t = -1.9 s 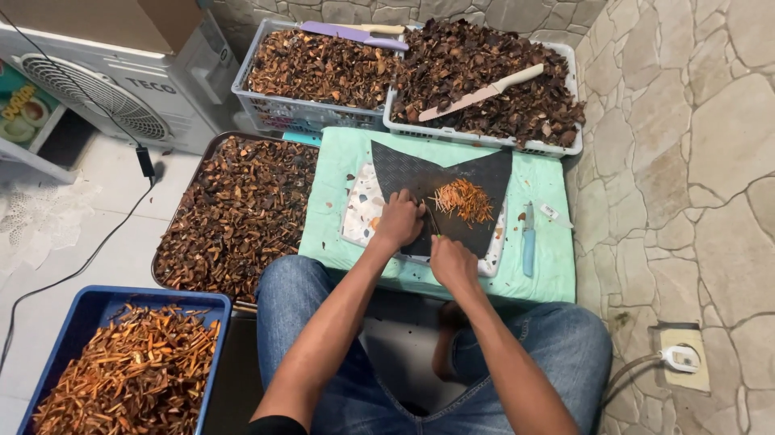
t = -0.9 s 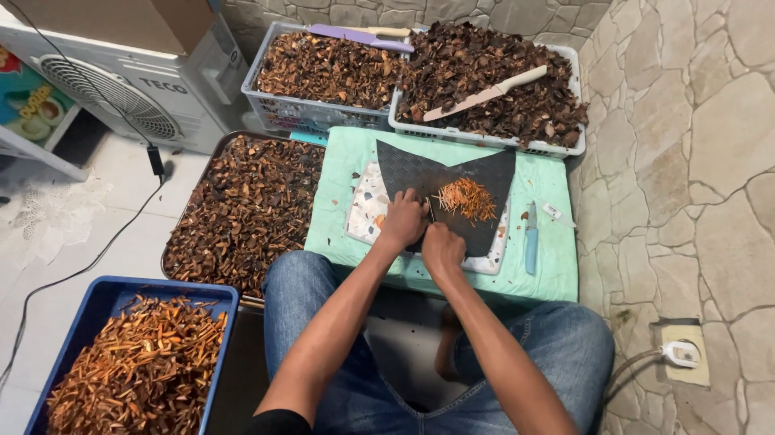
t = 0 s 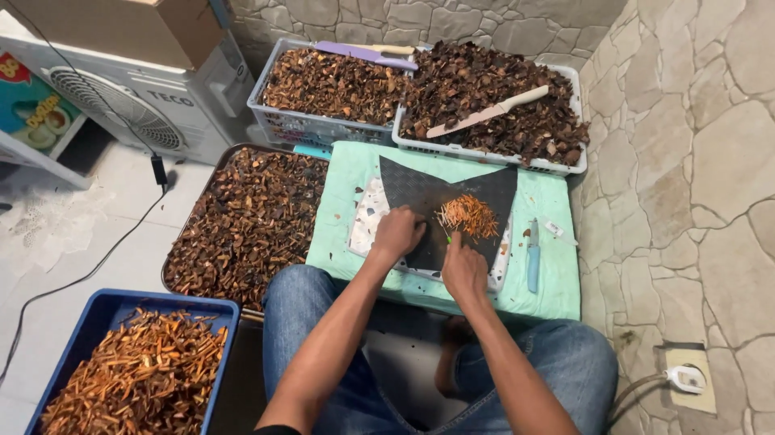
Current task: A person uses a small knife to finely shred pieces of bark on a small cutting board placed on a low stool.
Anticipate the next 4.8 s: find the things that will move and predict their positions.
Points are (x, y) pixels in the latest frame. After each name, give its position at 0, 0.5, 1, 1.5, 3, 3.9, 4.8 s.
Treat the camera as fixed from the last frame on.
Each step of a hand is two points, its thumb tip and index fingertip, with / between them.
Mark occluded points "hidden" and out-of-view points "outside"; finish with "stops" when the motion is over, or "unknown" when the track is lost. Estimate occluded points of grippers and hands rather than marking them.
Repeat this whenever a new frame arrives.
small green-handled knife: (447, 234) (461, 243) (459, 233) (454, 215) (433, 232) stops
left hand: (421, 225)/(419, 223) (424, 228)/(423, 222) (385, 221)/(384, 214) (385, 220)/(385, 217) (417, 209)/(415, 206) stops
right hand: (453, 247)/(457, 235) (471, 262)/(475, 246) (472, 247)/(468, 241) (465, 226)/(465, 220) (432, 249)/(440, 252) (428, 243)/(435, 240) (428, 244)/(438, 240)

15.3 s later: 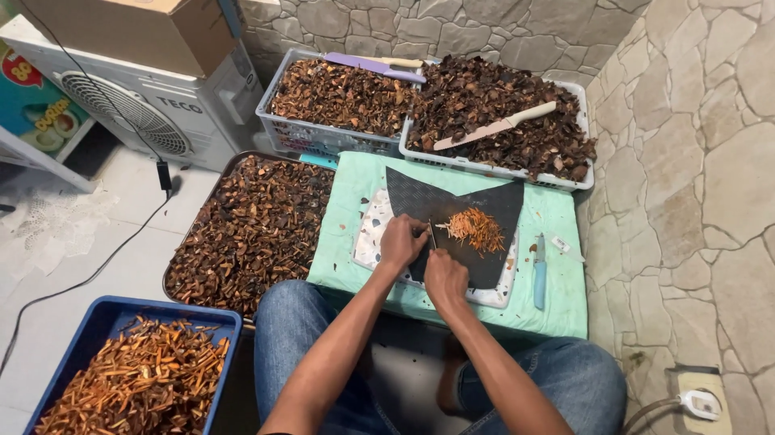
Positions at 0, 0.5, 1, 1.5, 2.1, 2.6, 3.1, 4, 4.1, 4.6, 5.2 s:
small green-handled knife: (434, 240) (438, 248) (433, 242) (438, 246) (430, 241) (438, 246) (432, 246) (435, 247) (433, 247) (433, 244) (450, 249)
right hand: (431, 252)/(438, 263) (436, 260)/(446, 269) (431, 256)/(439, 265) (436, 257)/(444, 272) (430, 258)/(440, 260) (435, 256)/(444, 269) (432, 259)/(440, 264) (435, 257)/(444, 268) (433, 257)/(441, 269) (432, 252)/(443, 266) (457, 255)/(459, 272)

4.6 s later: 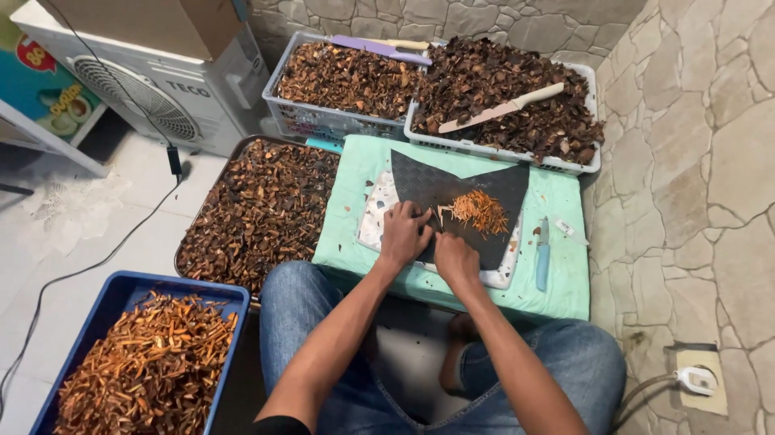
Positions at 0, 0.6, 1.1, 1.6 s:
small green-handled knife: (437, 228) (455, 233) stops
left hand: (426, 228)/(431, 213) (428, 219)/(433, 211) (416, 208)/(415, 203) (402, 221)/(394, 215)
right hand: (437, 236)/(447, 250) (461, 239)/(463, 257) (459, 237)/(465, 253) (462, 239)/(469, 251)

